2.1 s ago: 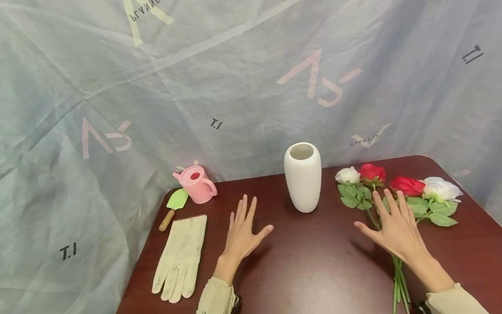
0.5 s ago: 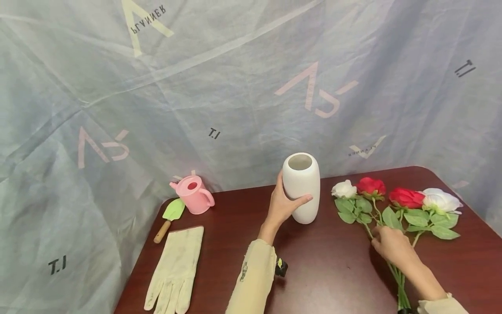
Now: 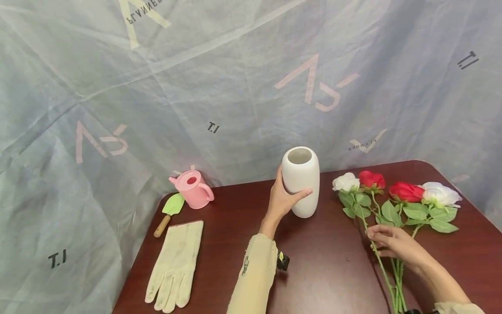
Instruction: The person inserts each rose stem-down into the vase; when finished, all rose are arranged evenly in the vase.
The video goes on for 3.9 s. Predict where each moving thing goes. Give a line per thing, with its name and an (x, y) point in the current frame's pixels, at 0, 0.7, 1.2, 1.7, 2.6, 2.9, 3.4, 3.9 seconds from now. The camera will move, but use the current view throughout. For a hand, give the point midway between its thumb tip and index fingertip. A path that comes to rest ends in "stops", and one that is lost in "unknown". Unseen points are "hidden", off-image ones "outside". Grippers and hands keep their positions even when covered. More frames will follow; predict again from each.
small white rose: (360, 212) (386, 205) (431, 192) (408, 165) (397, 134) (392, 124) (381, 114) (371, 115)
right hand: (370, 234) (375, 221) (411, 195) (390, 165) (372, 138) (366, 134) (359, 128) (348, 129)

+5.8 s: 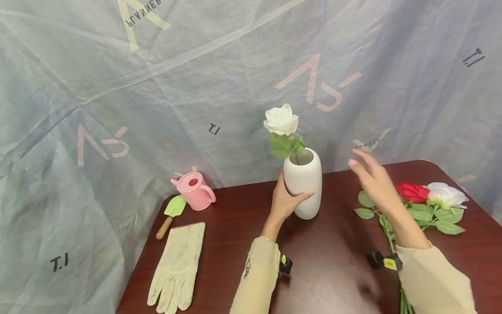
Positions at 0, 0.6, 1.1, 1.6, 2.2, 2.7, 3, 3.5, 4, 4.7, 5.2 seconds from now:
red rose: (379, 214) (379, 214) (379, 214) (383, 214) (406, 205) (406, 204) (409, 202) (419, 204) (433, 208) (442, 201) (432, 162)
right hand: (354, 156) (403, 225) (394, 242) (390, 244) (399, 231) (408, 230) (405, 228) (409, 223) (417, 217) (427, 207) (416, 162)

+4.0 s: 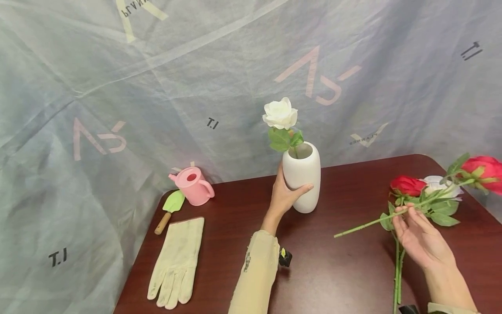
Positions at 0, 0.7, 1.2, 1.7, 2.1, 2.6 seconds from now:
red rose: (430, 200) (439, 193) (430, 154) (408, 119) (387, 109) (360, 97)
right hand: (415, 209) (424, 199) (414, 154) (383, 126) (361, 120) (334, 123)

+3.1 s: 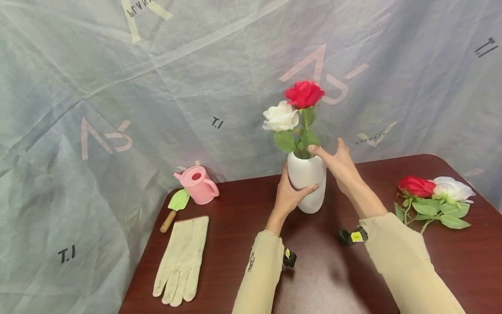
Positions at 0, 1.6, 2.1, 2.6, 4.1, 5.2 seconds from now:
large white rose: (431, 219) (431, 219) (435, 224) (457, 222) (447, 175) (397, 127)

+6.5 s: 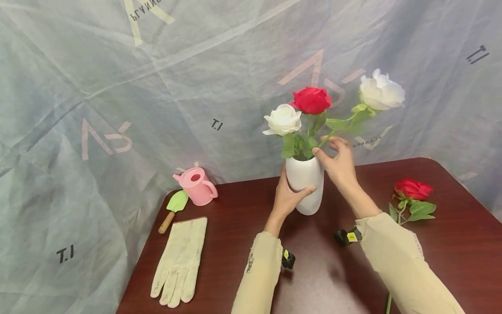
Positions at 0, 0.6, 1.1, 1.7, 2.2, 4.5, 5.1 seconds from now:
large white rose: (336, 132) (338, 132) (330, 131) (321, 136) (321, 137) (317, 140) (317, 140)
right hand: (320, 144) (338, 137) (330, 135) (318, 143) (318, 148) (403, 228) (403, 225)

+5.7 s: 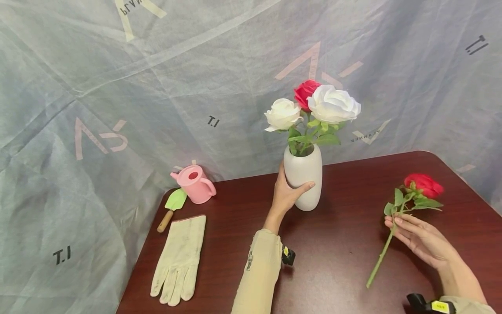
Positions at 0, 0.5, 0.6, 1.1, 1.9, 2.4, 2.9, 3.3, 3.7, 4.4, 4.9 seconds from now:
red rose: (396, 220) (398, 216) (398, 214) (410, 201) (412, 149) (407, 135) (375, 124) (351, 122) (341, 124) (334, 128) (329, 132)
right hand: (399, 219) (403, 211) (403, 210) (410, 199) (391, 147) (381, 132) (349, 131) (323, 140) (317, 142) (318, 148) (326, 143)

